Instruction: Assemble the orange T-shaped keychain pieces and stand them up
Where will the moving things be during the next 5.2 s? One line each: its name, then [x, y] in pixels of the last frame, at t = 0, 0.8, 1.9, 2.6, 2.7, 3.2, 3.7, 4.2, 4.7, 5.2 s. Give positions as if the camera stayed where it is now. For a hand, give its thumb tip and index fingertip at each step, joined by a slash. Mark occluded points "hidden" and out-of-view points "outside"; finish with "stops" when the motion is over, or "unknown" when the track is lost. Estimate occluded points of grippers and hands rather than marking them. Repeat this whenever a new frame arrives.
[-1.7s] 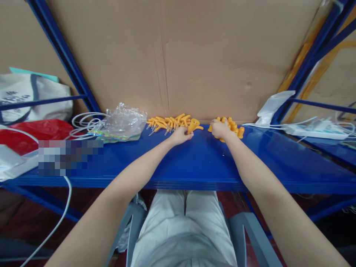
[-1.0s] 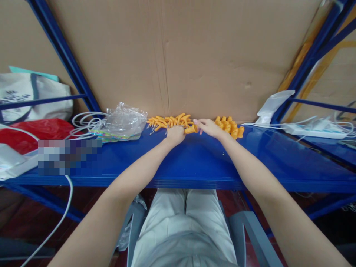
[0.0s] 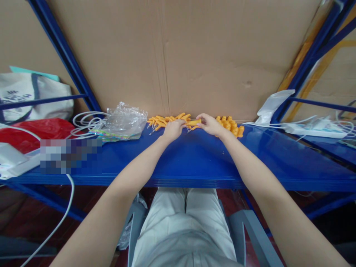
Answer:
orange T-shaped corkscrew handle: [186, 125] [186, 126] [187, 129] [186, 136] [183, 137] [181, 130] [183, 118] [184, 115] [185, 116] hidden
orange plastic sleeve: [196, 122] [194, 125] [195, 124] [199, 120] [203, 120] [211, 127] hidden hidden hidden hidden
left hand: [184, 125]/[187, 124] [184, 127]/[186, 128] [189, 127]/[190, 129] [193, 128]/[193, 132] [192, 129]/[191, 133] [188, 126]/[187, 126] [182, 122]/[186, 120] [189, 123]/[191, 119] [194, 125]/[194, 123] [178, 115]/[174, 108]
right hand: [195, 124]/[194, 120] [193, 126]/[191, 124] [199, 121]/[193, 121] [202, 119]/[194, 119] [206, 119]/[199, 118] [209, 127]/[209, 126] [212, 129]/[211, 125] [210, 130]/[210, 126] stops

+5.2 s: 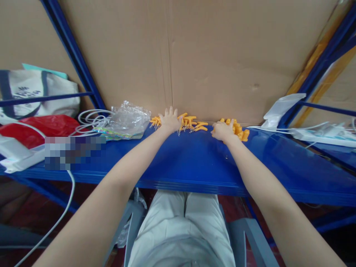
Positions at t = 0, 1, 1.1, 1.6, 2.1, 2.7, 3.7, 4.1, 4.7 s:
left hand: [181, 116]/[178, 108] [125, 122]/[109, 120] [125, 120]/[109, 119] [169, 127]/[170, 124] [190, 135]/[192, 128] [191, 134]/[194, 135] [193, 122]/[195, 122] [193, 121]/[195, 120] [197, 130]/[195, 132]

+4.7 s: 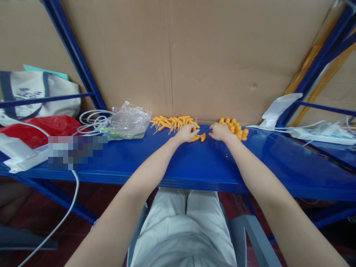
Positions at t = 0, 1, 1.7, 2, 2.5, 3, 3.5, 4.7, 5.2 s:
orange T-shaped corkscrew handle: [195, 127] [197, 131] [188, 130] [188, 129] [189, 130] [189, 130] [191, 126] [189, 128] [188, 128]
orange plastic sleeve: hidden [211, 130] [209, 131] [208, 131] [211, 130] [211, 129] [205, 126] [203, 127] [203, 128]
left hand: [197, 129]/[195, 132] [199, 138]/[196, 139] [190, 135]/[189, 133] [190, 134]/[188, 132] [190, 132]/[189, 132] [190, 133]/[188, 132] [188, 130]/[189, 126] stops
right hand: [210, 133]/[209, 130] [212, 131]/[211, 129] [214, 133]/[209, 131] [212, 133]/[208, 131] [216, 130]/[210, 129] [215, 130]/[210, 128] [206, 128]/[201, 124] [205, 127]/[204, 127] [204, 121]/[204, 133]

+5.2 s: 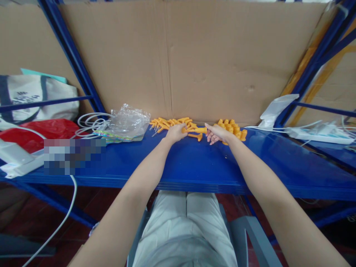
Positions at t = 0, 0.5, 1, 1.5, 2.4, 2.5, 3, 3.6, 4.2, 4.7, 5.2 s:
right hand: [203, 122]/[203, 134] [201, 127]/[202, 129] [203, 122]/[203, 133] [202, 131]/[202, 129] [201, 127]/[204, 135] [201, 126]/[204, 135] [202, 127]/[205, 136] [201, 132]/[201, 131] [202, 130]/[201, 133] [194, 134]/[192, 133] [196, 137]/[189, 132]

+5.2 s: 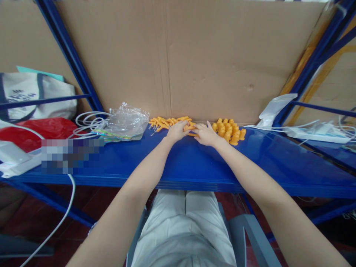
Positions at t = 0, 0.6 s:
orange T-shaped corkscrew handle: [189, 128] [219, 107]
orange plastic sleeve: [196, 129] [215, 118]
right hand: [195, 136]/[188, 132] [211, 118]/[210, 114]

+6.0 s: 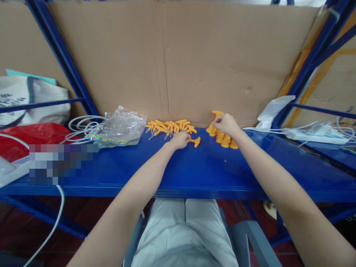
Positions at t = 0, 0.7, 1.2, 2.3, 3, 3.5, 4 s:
orange T-shaped corkscrew handle: [195, 142] [186, 132] [185, 136] [188, 139] [188, 141] [190, 136] [191, 137]
left hand: [188, 140]/[191, 141] [191, 134]/[192, 130] [182, 133]/[185, 130] [186, 143]/[186, 140] [184, 144]/[188, 142] [185, 138]/[190, 137] [187, 139]/[191, 137]
right hand: [213, 123]/[211, 125] [205, 138]/[204, 137] [201, 143]/[202, 141] [206, 141]/[204, 137] [209, 138]/[207, 137] [204, 138]/[200, 135] [204, 139]/[202, 132]

